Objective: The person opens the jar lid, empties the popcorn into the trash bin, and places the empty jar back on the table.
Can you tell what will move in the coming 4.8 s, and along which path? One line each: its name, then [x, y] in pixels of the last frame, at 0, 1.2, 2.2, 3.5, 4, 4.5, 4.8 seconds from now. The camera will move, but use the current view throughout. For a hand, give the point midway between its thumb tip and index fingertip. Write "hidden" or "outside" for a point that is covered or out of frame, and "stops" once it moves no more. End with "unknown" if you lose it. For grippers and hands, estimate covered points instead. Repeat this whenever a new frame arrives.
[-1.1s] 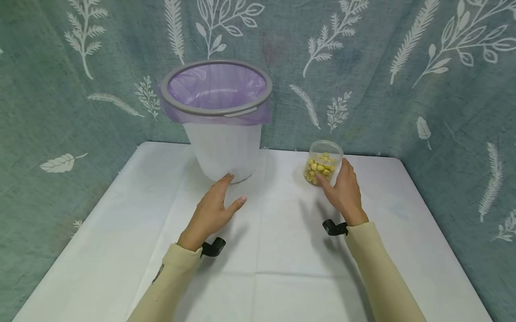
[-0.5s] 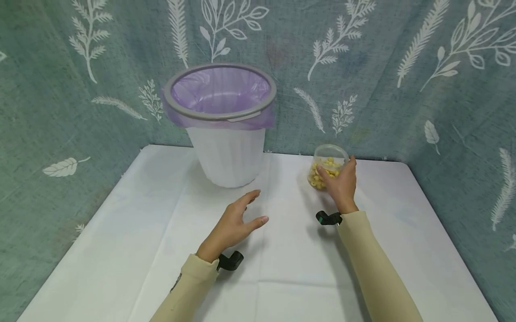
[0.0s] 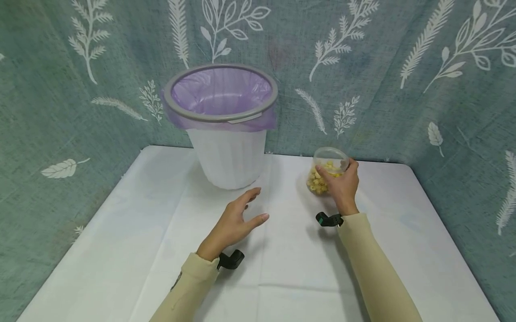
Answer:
clear plastic jar: [326, 174] [279, 186] [280, 190] [281, 193] [279, 186] [282, 197] [281, 194]
clear round jar lid: [331, 159] [288, 169] [286, 173] stops
yellow popcorn: [322, 178] [276, 191] [277, 195] [279, 198] [275, 191] [279, 202] [279, 199]
left hand: [256, 202] [269, 188] [266, 191] [268, 196] [268, 190] [268, 197] [267, 195]
right hand: [322, 161] [281, 172] [285, 172] stops

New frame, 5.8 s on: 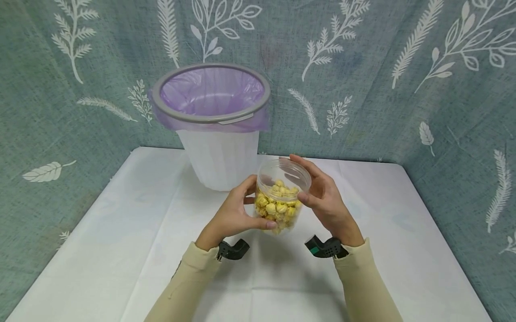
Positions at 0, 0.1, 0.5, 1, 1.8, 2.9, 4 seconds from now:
clear plastic jar: [279, 199] [278, 197] [271, 185] [277, 195] [271, 189] [265, 187] [232, 181]
clear round jar lid: [285, 178] [283, 176] [278, 169] [284, 176] [339, 166] [323, 195] [313, 202]
yellow popcorn: [277, 205] [277, 202] [268, 189] [274, 200] [269, 197] [263, 194] [233, 189]
left hand: [265, 200] [264, 197] [261, 190] [263, 197] [255, 194] [249, 191] [217, 185]
right hand: [285, 172] [285, 171] [276, 169] [279, 170] [333, 163] [317, 186] [251, 92]

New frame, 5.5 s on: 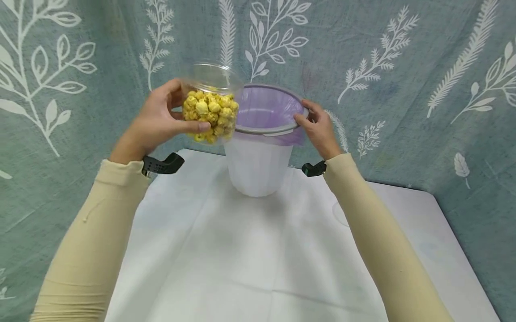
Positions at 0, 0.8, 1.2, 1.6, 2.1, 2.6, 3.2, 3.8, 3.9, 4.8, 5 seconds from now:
clear plastic jar: [212, 103] [241, 72] [245, 71] [245, 75] [245, 76] [244, 79] [244, 81] [247, 81] stops
yellow popcorn: [210, 114] [235, 78] [238, 75] [237, 75] [241, 82] [238, 83] [239, 85] [241, 87] [242, 88] stops
left hand: [198, 113] [226, 70] [230, 71] [230, 74] [229, 75] [229, 76] stops

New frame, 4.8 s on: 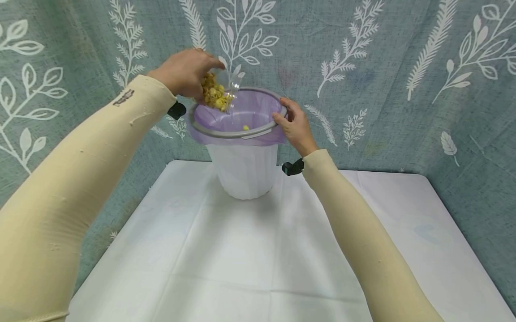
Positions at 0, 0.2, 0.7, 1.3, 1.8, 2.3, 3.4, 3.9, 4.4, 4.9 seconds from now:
clear plastic jar: [219, 88] [219, 87] [220, 88] [220, 89] [220, 91] [220, 87] [223, 88] [227, 86] stops
yellow popcorn: [214, 94] [218, 95] [214, 96] [215, 96] [215, 98] [216, 96] [218, 106] [220, 103] [219, 98] [217, 98]
left hand: [204, 85] [203, 86] [204, 87] [206, 86] [204, 86] [207, 85] [206, 84] [210, 77] [216, 72] [218, 73]

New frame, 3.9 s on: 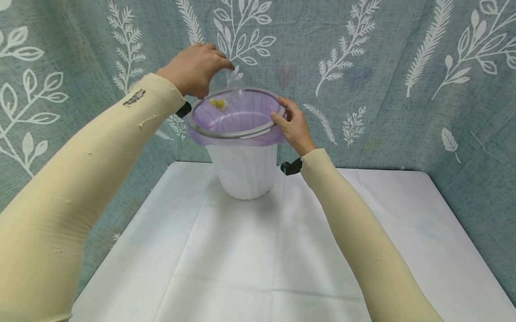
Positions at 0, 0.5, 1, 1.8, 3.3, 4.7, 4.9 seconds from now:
clear plastic jar: [225, 87] [227, 85] [228, 85] [231, 86] [234, 88] [222, 68] [217, 65]
left hand: [207, 78] [213, 73] [215, 74] [219, 77] [224, 81] [208, 69] [205, 70]

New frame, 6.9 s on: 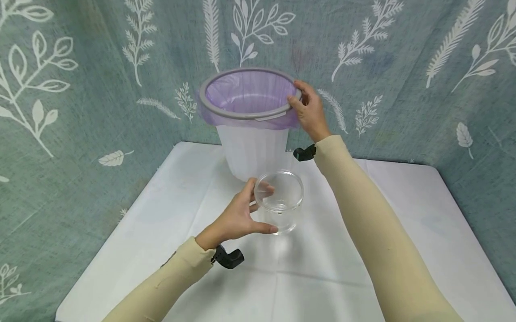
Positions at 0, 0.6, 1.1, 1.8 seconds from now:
clear plastic jar: [278, 202] [293, 224] stops
left hand: [264, 207] [277, 225] stops

